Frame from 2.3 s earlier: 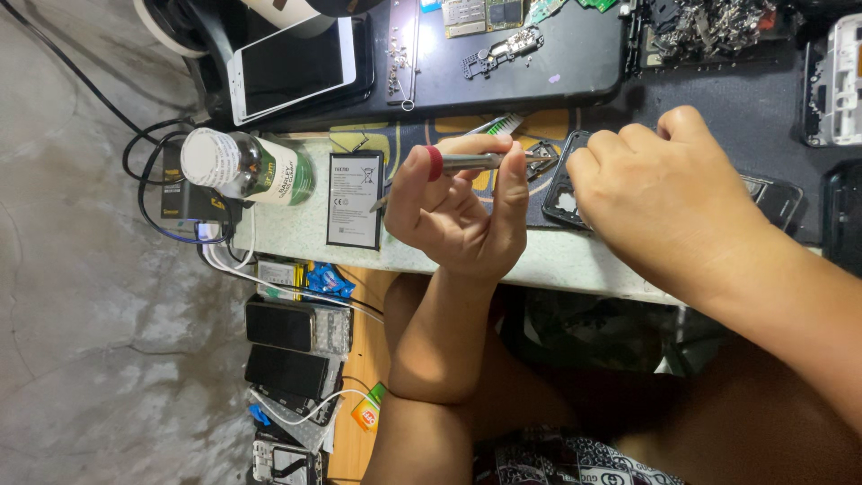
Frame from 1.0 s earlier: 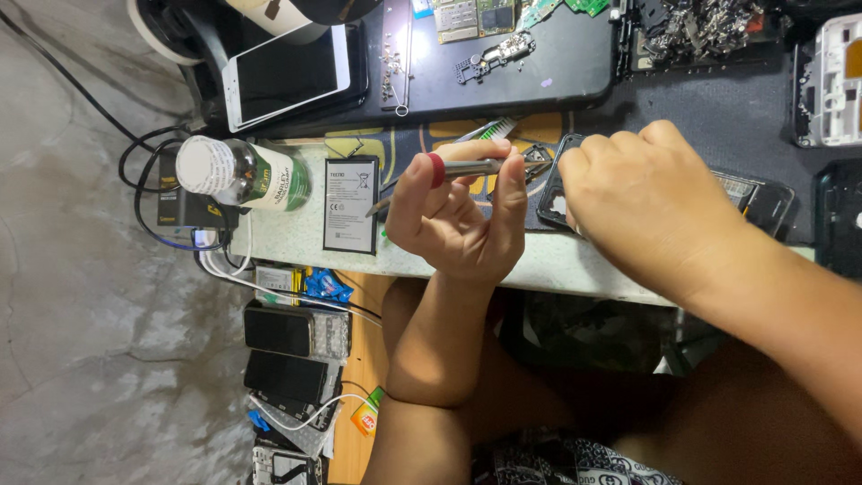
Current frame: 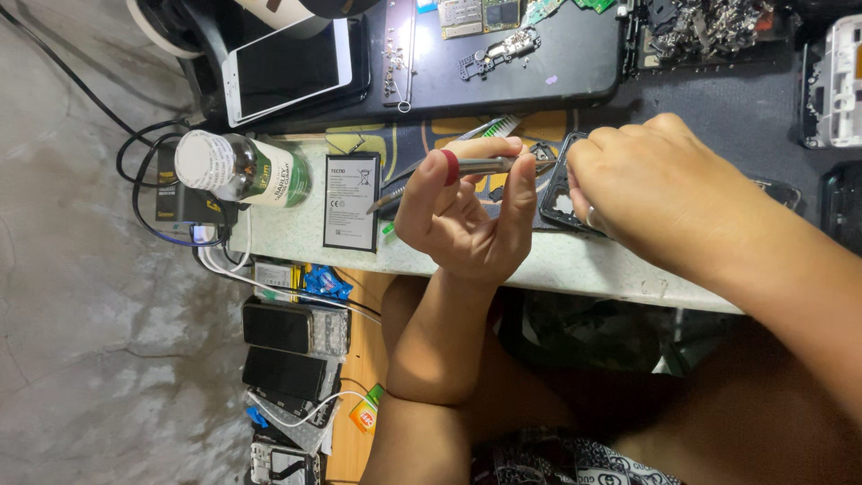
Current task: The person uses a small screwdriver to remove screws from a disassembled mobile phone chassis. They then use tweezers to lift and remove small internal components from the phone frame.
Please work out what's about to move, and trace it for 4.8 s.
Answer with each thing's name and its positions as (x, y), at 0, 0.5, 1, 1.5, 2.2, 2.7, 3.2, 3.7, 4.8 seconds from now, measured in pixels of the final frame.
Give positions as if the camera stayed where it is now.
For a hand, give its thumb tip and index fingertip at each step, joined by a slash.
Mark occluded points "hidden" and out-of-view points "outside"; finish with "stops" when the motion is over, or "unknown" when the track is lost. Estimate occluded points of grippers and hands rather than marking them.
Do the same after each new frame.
small silver screwdriver with red cap: (486, 166) (490, 166) (480, 167) (450, 176) (451, 173) (471, 172) (532, 174) (534, 176) (552, 171)
black disassembled phone chassis: (665, 199) (669, 200) (648, 212) (633, 213) (633, 213) (633, 213) (647, 193) (654, 194) (661, 190)
left hand: (526, 163)/(433, 157) (530, 163)/(437, 156) (522, 165)/(421, 161) (498, 170)/(386, 176) (499, 168)/(389, 174) (512, 170)/(419, 161) (554, 174)/(516, 164) (558, 178)/(523, 164) (561, 186)/(544, 163)
right hand: (581, 197)/(594, 190) (583, 202)/(594, 186) (588, 182)/(595, 179) (541, 158)/(554, 144) (538, 165)/(556, 144) (622, 231)/(626, 150) (640, 237)/(630, 172) (647, 237)/(635, 171) (636, 245)/(627, 168)

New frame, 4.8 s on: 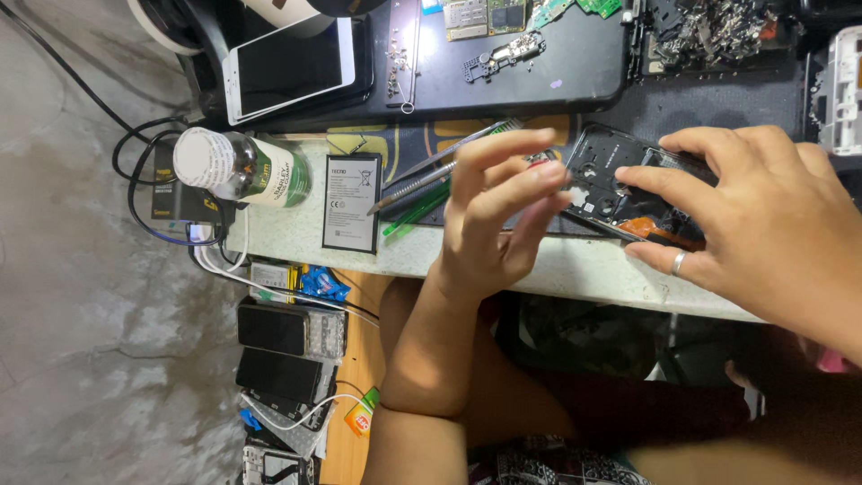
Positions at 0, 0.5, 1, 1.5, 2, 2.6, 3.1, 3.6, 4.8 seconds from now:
small silver screwdriver with red cap: (554, 175) (552, 175) (555, 178) (557, 180) (556, 180) (538, 172) (532, 174) (539, 171) (571, 183)
left hand: (563, 191)/(545, 168) (555, 185)/(543, 167) (560, 189)/(549, 168) (554, 188)/(552, 172) (558, 192)/(551, 170) (549, 184)/(529, 150) (547, 183)/(518, 152) (556, 178)/(529, 147) (579, 202)/(569, 174)

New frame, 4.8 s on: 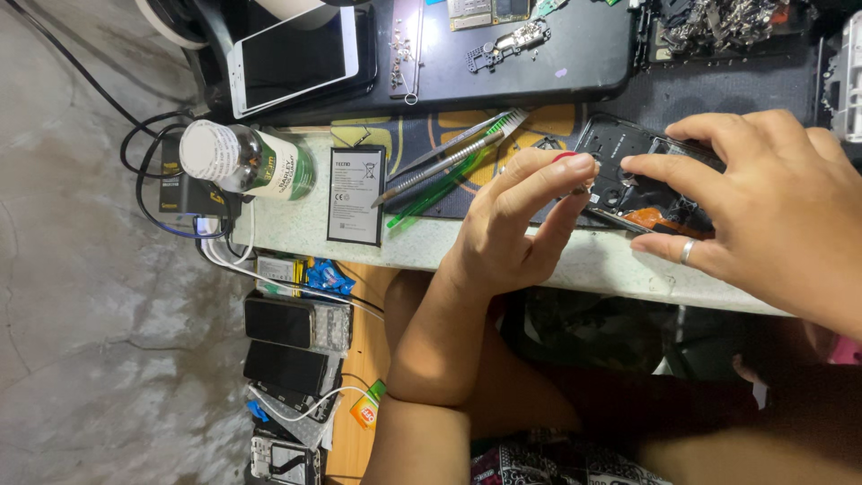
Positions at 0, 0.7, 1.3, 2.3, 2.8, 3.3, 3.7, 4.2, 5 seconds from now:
small silver screwdriver with red cap: (576, 172) (590, 180) (588, 178) (597, 174) (597, 178) (597, 178) (595, 180) (589, 179) (567, 181)
left hand: (584, 193)/(574, 163) (600, 212)/(593, 180) (602, 205)/(590, 175) (597, 200)/(607, 173) (593, 200)/(609, 177) (594, 200)/(607, 165) (589, 202)/(610, 170) (601, 201)/(607, 174) (596, 203)/(567, 161)
right hand: (645, 244)/(641, 161) (647, 245)/(642, 162) (645, 246)/(640, 162) (641, 249)/(638, 162) (643, 215)/(651, 148) (622, 237)/(624, 191) (622, 240)/(626, 196) (621, 237)/(618, 189) (626, 238)/(617, 193)

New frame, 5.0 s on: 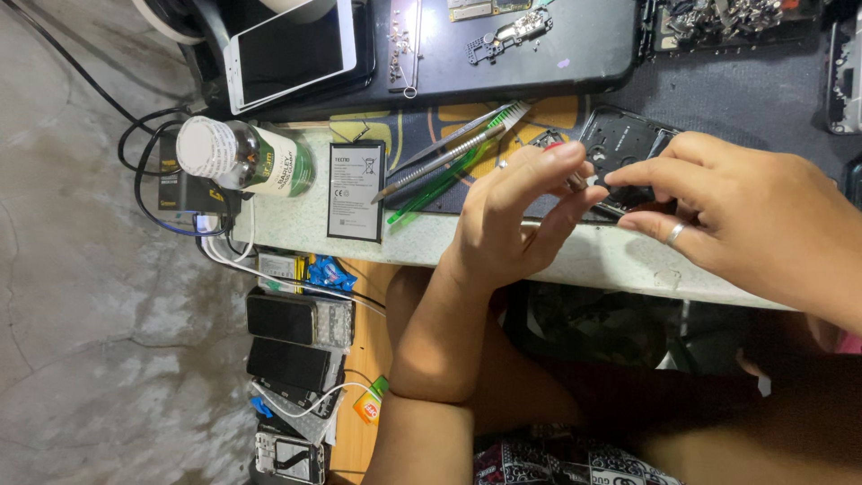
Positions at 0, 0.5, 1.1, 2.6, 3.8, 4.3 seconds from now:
small silver screwdriver with red cap: (570, 170) (594, 181) (607, 185) (652, 192) (670, 202) (630, 184)
left hand: (600, 191)/(569, 148) (612, 208)/(596, 167) (625, 208)/(612, 178) (626, 211)/(668, 191) (632, 217)/(692, 201) (631, 205)/(629, 185)
right hand: (630, 228)/(620, 182) (649, 225)/(633, 178) (649, 222)/(637, 178) (664, 224)/(657, 201) (676, 211)/(644, 188) (657, 222)/(631, 191)

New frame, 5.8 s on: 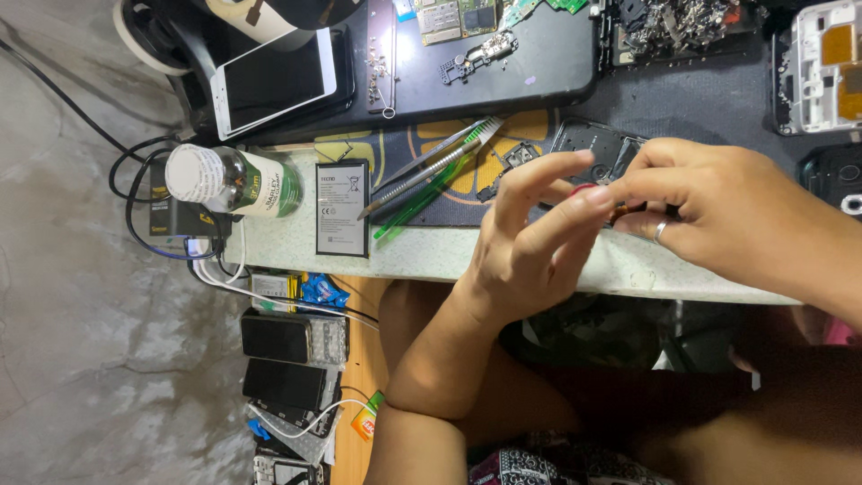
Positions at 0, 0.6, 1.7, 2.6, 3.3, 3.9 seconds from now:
small silver screwdriver with red cap: (594, 197) (588, 196) (578, 193) (540, 194) (530, 198) (401, 189)
black disassembled phone chassis: (642, 186) (643, 184) (641, 186) (636, 186) (632, 188) (624, 191)
left hand: (601, 211)/(594, 192) (613, 210)/(596, 183) (596, 205)/(576, 176) (570, 203)/(507, 181) (565, 205)/(491, 187) (449, 194)/(346, 187)
right hand: (622, 228)/(593, 199) (615, 228)/(601, 199) (607, 223)/(596, 196) (607, 221)/(604, 193) (597, 220)/(604, 201) (600, 184)/(595, 170)

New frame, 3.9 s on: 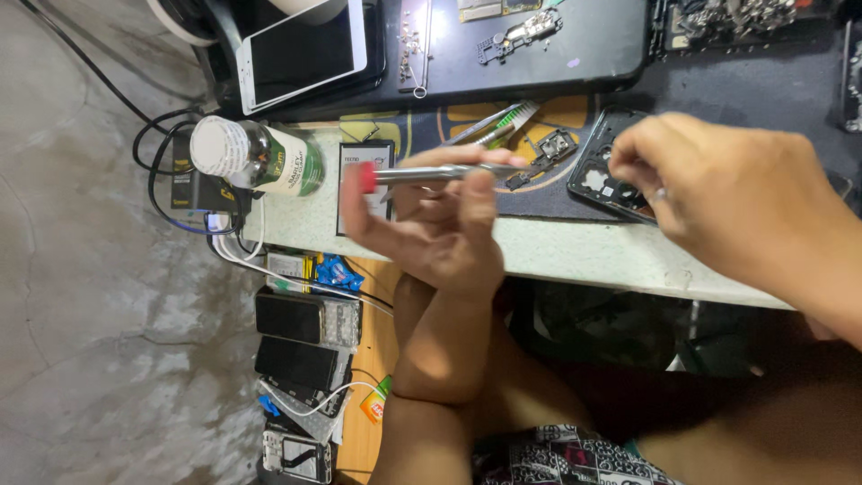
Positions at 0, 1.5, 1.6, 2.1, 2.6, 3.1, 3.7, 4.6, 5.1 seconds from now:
small silver screwdriver with red cap: (428, 174) (518, 167) (505, 165) (521, 198) (514, 214) (527, 225) (577, 236) (586, 203) (602, 200)
black disassembled phone chassis: (661, 185) (665, 182) (664, 179) (671, 180) (671, 182) (671, 185) (669, 188) (676, 188) (678, 192)
small black speaker bracket: (550, 152) hidden (538, 147) (576, 160) (563, 172) (585, 178) (621, 204) (622, 163) (626, 161)
left hand: (479, 180)/(371, 169) (518, 177)/(506, 174) (510, 171)/(500, 169) (528, 190)/(525, 174) (519, 204)/(523, 186) (527, 216)/(538, 193) (565, 226)/(577, 210) (573, 194)/(580, 179) (581, 185)/(595, 164)
right hand: (635, 176)/(631, 161) (673, 235)/(664, 166) (676, 228)/(666, 160) (682, 233)/(666, 157) (679, 235)/(663, 161) (678, 238)/(666, 164) (676, 241)/(667, 165) (672, 239)/(677, 160) (676, 243)/(677, 162)

